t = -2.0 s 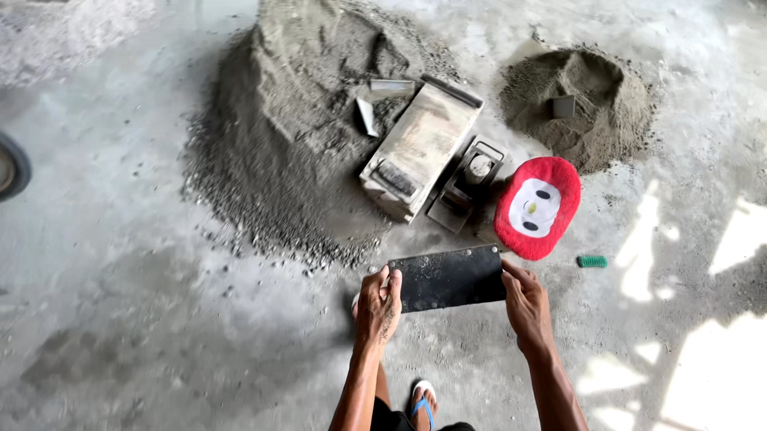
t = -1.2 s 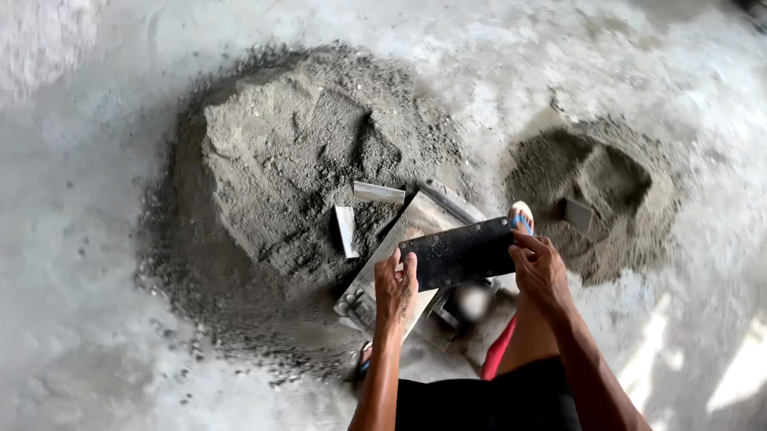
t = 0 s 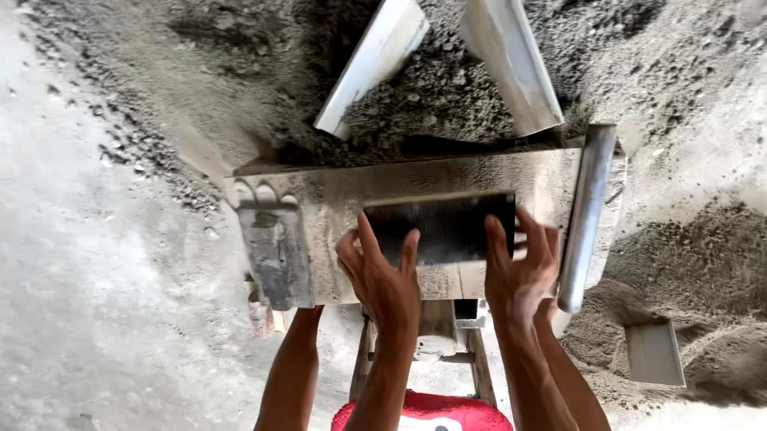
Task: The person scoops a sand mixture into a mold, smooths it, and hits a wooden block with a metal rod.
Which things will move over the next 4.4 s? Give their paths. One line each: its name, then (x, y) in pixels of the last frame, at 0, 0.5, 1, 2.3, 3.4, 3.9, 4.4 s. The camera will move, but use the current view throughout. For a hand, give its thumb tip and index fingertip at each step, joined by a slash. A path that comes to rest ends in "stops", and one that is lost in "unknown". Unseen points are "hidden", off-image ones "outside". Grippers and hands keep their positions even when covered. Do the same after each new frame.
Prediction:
black rectangular plate: (440, 230) (433, 255) (434, 282) stops
metal mold with handles: (441, 318) (441, 318) (441, 318) (441, 318) (438, 263) hidden hidden
flat metal scraper: (372, 62) (372, 62) (372, 62) (372, 62) (372, 62) (380, 74) outside
flat metal scraper: (513, 62) (513, 62) (513, 62) (513, 62) (513, 62) (509, 77) outside
left hand: (416, 230)/(358, 213) (417, 258)/(369, 239) (520, 338)/(543, 318) (358, 289)/(342, 285) (308, 235)/(317, 238) (355, 77)/(323, 54) outside
right hand: (484, 216)/(513, 204) (484, 250)/(510, 238) (578, 373)/(568, 348) (515, 281)/(521, 272) (574, 239)/(550, 238) (543, 74)/(567, 23) outside

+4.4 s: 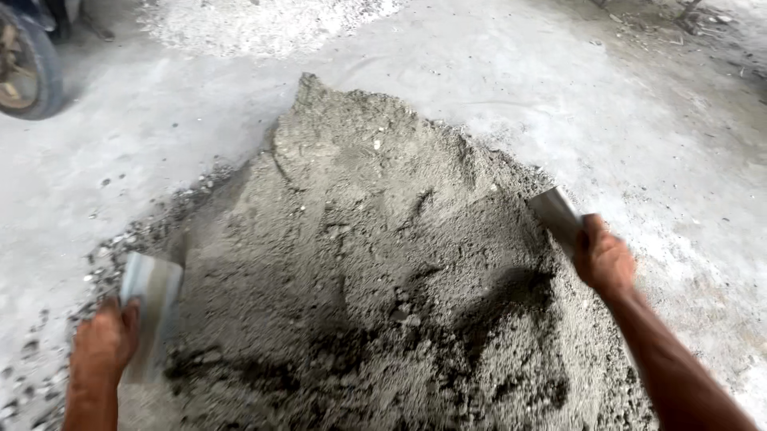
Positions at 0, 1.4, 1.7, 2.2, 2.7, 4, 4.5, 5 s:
flat metal scraper: (149, 314) outside outside outside outside outside outside outside
flat metal scraper: (561, 224) (474, 409) outside outside outside outside outside outside
left hand: (134, 296)/(112, 300) outside/(325, 430) outside outside outside outside outside outside
right hand: (582, 227)/(579, 228) (470, 424)/(467, 396) outside outside outside outside outside outside

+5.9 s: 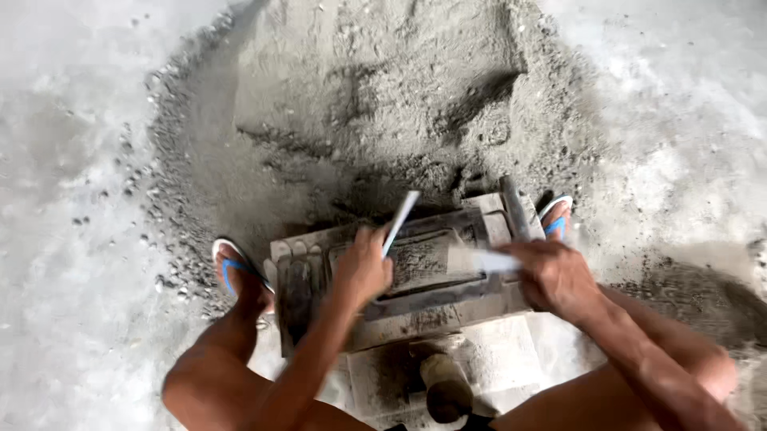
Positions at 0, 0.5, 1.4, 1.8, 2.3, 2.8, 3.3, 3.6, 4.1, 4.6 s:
flat metal scraper: (397, 227) (423, 227) (370, 164) stops
flat metal scraper: (485, 260) (448, 285) (444, 140) stops
wooden tamping block: hidden hidden hidden hidden outside outside (332, 275) (437, 246) (441, 248) (422, 257)
metal rod: (516, 218) (516, 218) (516, 218) (516, 218) (516, 218) (516, 218) (516, 218) (525, 240) (576, 217) (495, 326)
left hand: (396, 259)/(384, 228) (396, 265)/(416, 243) (339, 216)/(338, 226) (302, 244)/(300, 246) (253, 405)/(223, 405) (254, 429)/(232, 420) (371, 271)/(348, 244) (472, 262)/(452, 230) (476, 267)/(456, 234) (410, 292)/(389, 233)
right hand: (511, 267)/(492, 246) (479, 276)/(471, 280) (498, 184)/(505, 158) (518, 198)/(513, 197) (193, 430)/(181, 417) outside (526, 203)/(532, 192) (510, 230)/(528, 224) (558, 190)/(551, 203) (458, 264)/(455, 284)

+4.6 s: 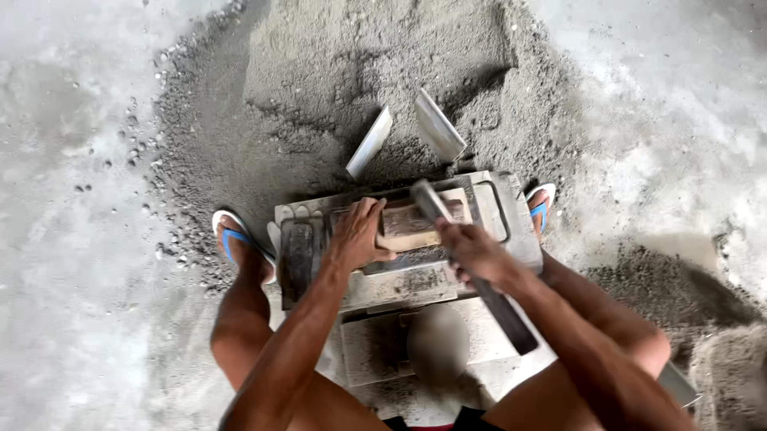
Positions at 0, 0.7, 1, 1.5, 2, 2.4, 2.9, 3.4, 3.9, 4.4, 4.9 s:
wooden tamping block: (413, 220) (411, 229) (411, 227) (410, 233) (412, 225) (412, 229) (407, 217) (224, 359) (267, 375) stops
metal rod: (475, 267) (466, 269) (475, 214) (461, 270) (453, 260) (509, 243) (473, 195) (479, 200) (484, 204) stops
wide metal scoop with lip: (677, 385) (677, 385) (677, 385) (677, 385) (677, 385) (677, 385) (677, 385) hidden hidden hidden (703, 381)
left hand: (401, 257)/(384, 204) (400, 264)/(383, 203) (400, 258)/(379, 202) (398, 258)/(379, 206) (402, 257)/(383, 205) (432, 241)/(424, 203) (425, 230)/(415, 199) (214, 376)/(181, 359) (205, 328)/(180, 324) (414, 264)/(393, 235) (673, 252)/(664, 247)
right hand: (445, 220)/(442, 242) (458, 227)/(462, 210) (448, 214)/(451, 226) (436, 217)/(433, 251) (447, 229)/(438, 255) (482, 215)/(494, 242) (450, 210)/(432, 184) (199, 366)/(174, 358) (207, 337)/(167, 326) (415, 187)/(422, 163) (687, 334)/(708, 340)

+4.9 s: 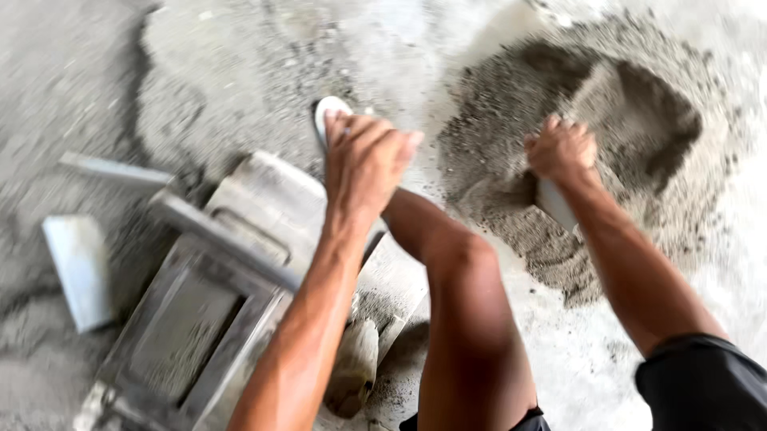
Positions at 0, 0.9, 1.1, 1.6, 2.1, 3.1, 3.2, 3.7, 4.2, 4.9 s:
wide metal scoop with lip: (555, 201) (484, 235) (528, 219) (369, 185) (207, 269) (218, 254) (210, 257) (231, 270) (172, 355) (219, 278)
left hand: (412, 143)/(402, 141) (533, 151)/(530, 163) (536, 135)/(535, 124) (156, 310)/(148, 283) (133, 370)/(103, 357) (118, 389)/(86, 369) (115, 390)/(87, 368) (118, 395)/(96, 368) (98, 428)/(69, 401) (115, 403)/(97, 374)
right hand: (528, 148)/(549, 136) (483, 231)/(482, 234) (523, 225)/(528, 228) (374, 208)/(377, 212) (244, 266)/(257, 242) (217, 232)/(249, 192) (214, 237)/(238, 208) (246, 281)/(244, 247) (190, 350)/(215, 313) (244, 271)/(263, 234)

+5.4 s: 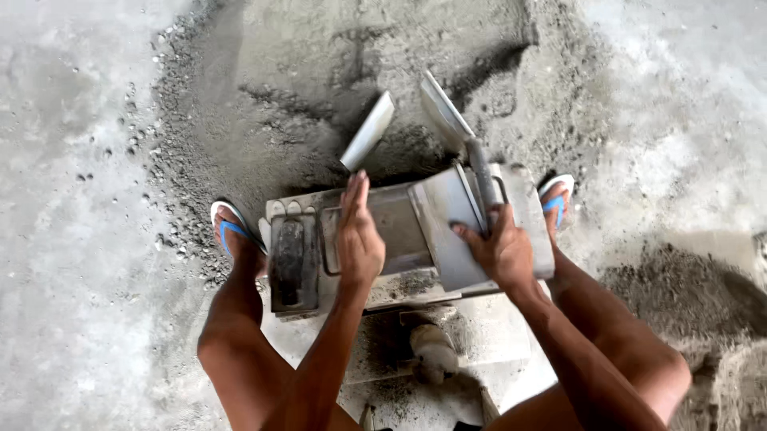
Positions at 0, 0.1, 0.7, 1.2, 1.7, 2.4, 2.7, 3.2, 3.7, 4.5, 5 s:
metal rod: (484, 192) (484, 192) (484, 192) (484, 192) (484, 192) (488, 223) (486, 227) (516, 262) (450, 280) (457, 288) (500, 296)
wide metal scoop with lip: (454, 227) (516, 210) (717, 368) (711, 378) stops
dark pressing block: (292, 261) (292, 261) (292, 261) (292, 261) (292, 266) (423, 229) (422, 232) (420, 228) (415, 231) (421, 235) (415, 227)
left hand: (360, 212)/(366, 180) (427, 189)/(432, 154) (740, 355)/(734, 352) (508, 225)/(511, 207) (305, 248)/(277, 265) (442, 246)/(424, 221) (443, 247)/(425, 223) (462, 246)/(431, 206) (411, 273)/(385, 210) (415, 271)/(388, 211) (393, 252)/(369, 200)
right hand: (460, 232)/(496, 221) (517, 217)/(546, 206) (729, 386)/(741, 379) (551, 238)/(542, 211) (377, 256)/(368, 243) (515, 232)/(513, 235) (515, 236)/(510, 233) (516, 237)/(522, 220) (426, 253)/(419, 277) (430, 252)/(434, 286) (483, 255)/(466, 283)

